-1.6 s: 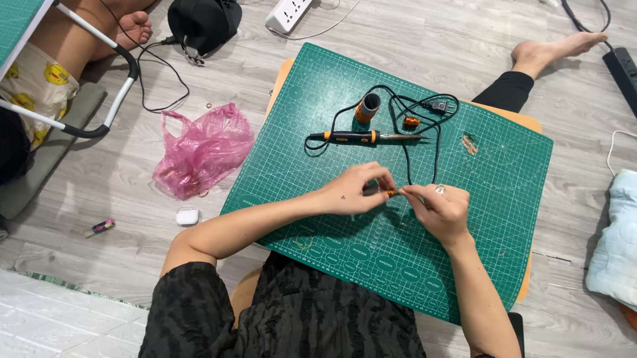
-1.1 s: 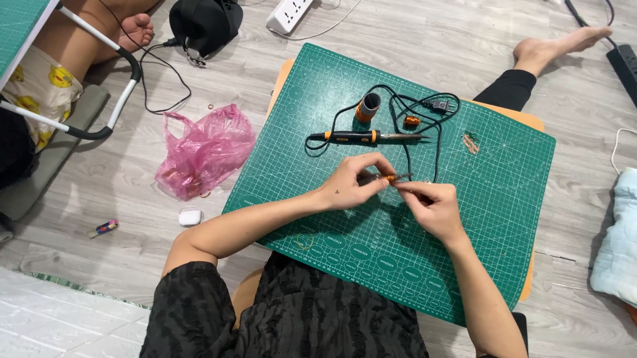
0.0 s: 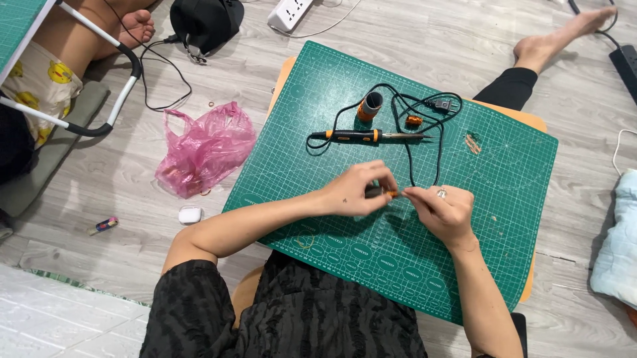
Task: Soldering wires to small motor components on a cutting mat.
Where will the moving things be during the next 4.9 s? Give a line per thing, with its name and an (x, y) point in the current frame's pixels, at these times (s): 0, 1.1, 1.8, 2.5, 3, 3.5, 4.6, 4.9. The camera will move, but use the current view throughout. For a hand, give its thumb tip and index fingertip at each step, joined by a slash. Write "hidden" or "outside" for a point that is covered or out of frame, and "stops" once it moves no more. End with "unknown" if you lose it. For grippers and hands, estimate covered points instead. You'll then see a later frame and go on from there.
small black and orange screwdriver: (388, 193) (387, 164) (390, 211) (390, 206) (385, 170) (393, 208) (392, 183) (391, 212)
thin copper wire: (402, 194) (394, 175) (397, 186) (399, 193) (390, 184) (403, 189) (401, 186) (401, 191)
left hand: (387, 197)/(392, 190) (382, 166)/(388, 157) (387, 210)/(393, 205) (389, 205)/(392, 200) (383, 171)/(386, 164) (388, 209)/(398, 185) (390, 183)/(396, 176) (389, 211)/(396, 205)
right hand: (410, 186)/(406, 188) (422, 183)/(396, 177) (406, 191)/(397, 184) (407, 186)/(408, 188) (408, 189)/(396, 187) (409, 188)/(407, 186) stops

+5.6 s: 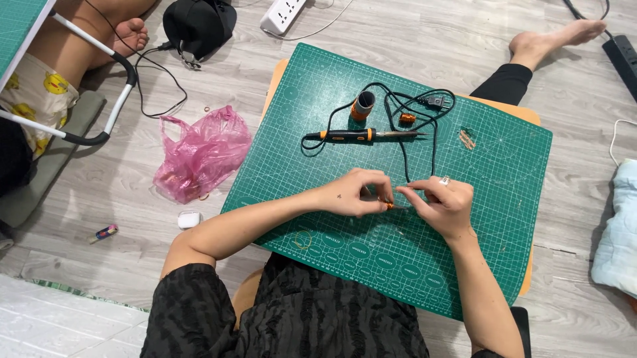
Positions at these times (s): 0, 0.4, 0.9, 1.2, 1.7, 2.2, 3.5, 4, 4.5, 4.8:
small black and orange screwdriver: (386, 205) (379, 169) (378, 165) (383, 174) (387, 210) (386, 203) (389, 204) (384, 214) (386, 195) (379, 174)
left hand: (385, 205)/(389, 200) (376, 171)/(379, 165) (375, 167)/(381, 160) (380, 174)/(389, 167) (384, 210)/(393, 200) (385, 205)/(388, 198) (385, 202)/(396, 198) (379, 213)/(390, 191) (383, 195)/(387, 189) (377, 175)/(380, 168)
right hand: (402, 183)/(409, 187) (406, 184)/(398, 185) (401, 189)/(390, 188) (407, 183)/(395, 183) (401, 186)/(396, 184) (400, 185)/(404, 188) (406, 193)/(388, 188) (394, 187)/(406, 191) (403, 181)/(413, 189) (400, 184)/(405, 192)

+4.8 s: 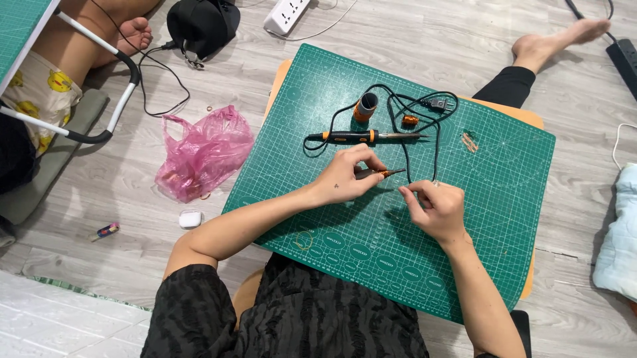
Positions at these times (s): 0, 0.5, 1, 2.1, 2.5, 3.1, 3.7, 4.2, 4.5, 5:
small black and orange screwdriver: (382, 174) (382, 174) (384, 175) (390, 206) (386, 213) (389, 207) (383, 185) (379, 175) stops
left hand: (380, 176)/(383, 168) (379, 179)/(383, 171) (382, 180)/(388, 171) (387, 204)/(397, 199) (382, 213)/(389, 203) (387, 206)/(393, 200) (380, 183)/(384, 179) (376, 173)/(381, 168) (380, 180)/(385, 175) (378, 181)/(381, 179)
right hand: (403, 185)/(408, 193) (404, 186)/(393, 183) (406, 189)/(395, 185) (402, 187)/(406, 192) (398, 188)/(415, 196) (405, 181)/(420, 196) (385, 227)/(400, 177) (400, 239)/(392, 229) (478, 202)/(464, 207) outside

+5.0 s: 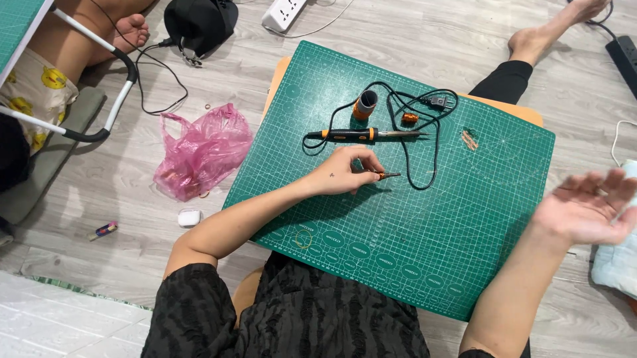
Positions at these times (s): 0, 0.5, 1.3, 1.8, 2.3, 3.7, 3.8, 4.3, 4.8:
small black and orange screwdriver: (379, 176) (377, 177) (380, 185) (378, 184) (378, 184) (387, 193) (387, 198) (385, 211) (383, 199)
left hand: (376, 178)/(379, 176) (375, 180)/(379, 177) (377, 189)/(380, 185) (374, 187)/(378, 183) (375, 190)/(380, 185) (386, 197)/(395, 193) (386, 201)/(394, 196) (381, 212)/(394, 189) (382, 200)/(384, 196)
right hand: outside/(636, 180) (595, 197)/(606, 161) (398, 189)/(397, 184) (396, 188)/(392, 186) (390, 201)/(387, 188) (398, 196)/(393, 184) (398, 197)/(396, 188) (395, 189)/(396, 189) (400, 186)/(396, 189)

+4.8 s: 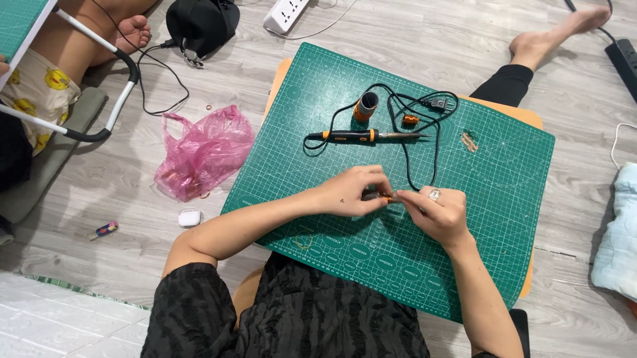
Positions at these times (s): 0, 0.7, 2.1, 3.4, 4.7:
small black and orange screwdriver: (385, 200) (392, 205) (385, 180) (386, 177) (390, 208)
left hand: (384, 201)/(386, 197) (391, 208)/(395, 203) (386, 182)/(388, 176) (385, 181)/(387, 175) (388, 210)/(398, 196)

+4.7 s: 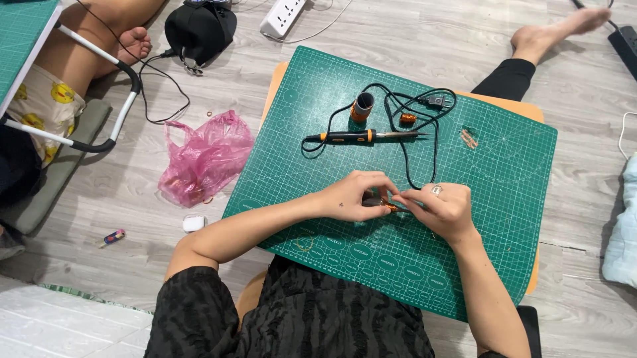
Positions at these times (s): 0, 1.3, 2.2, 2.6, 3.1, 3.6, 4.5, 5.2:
small black and orange screwdriver: (388, 207) (384, 170) (381, 197) (383, 179) (385, 194) (386, 205) (384, 196) (384, 178)
thin copper wire: (393, 198) (390, 182) (392, 192) (395, 187) (402, 183) (400, 184) (395, 197) (393, 192)
left hand: (387, 209)/(396, 195) (384, 170)/(388, 163) (386, 205)/(392, 186) (385, 186)/(387, 180) (388, 199)/(390, 192) (390, 213)/(393, 205) (387, 201)/(388, 195) (387, 183)/(389, 174)
right hand: (400, 190)/(403, 194) (400, 186)/(392, 180) (398, 187)/(398, 190) (399, 184)/(398, 185) (411, 180)/(404, 180) (407, 183)/(401, 181) (404, 192)/(400, 192) (398, 190)/(395, 189)

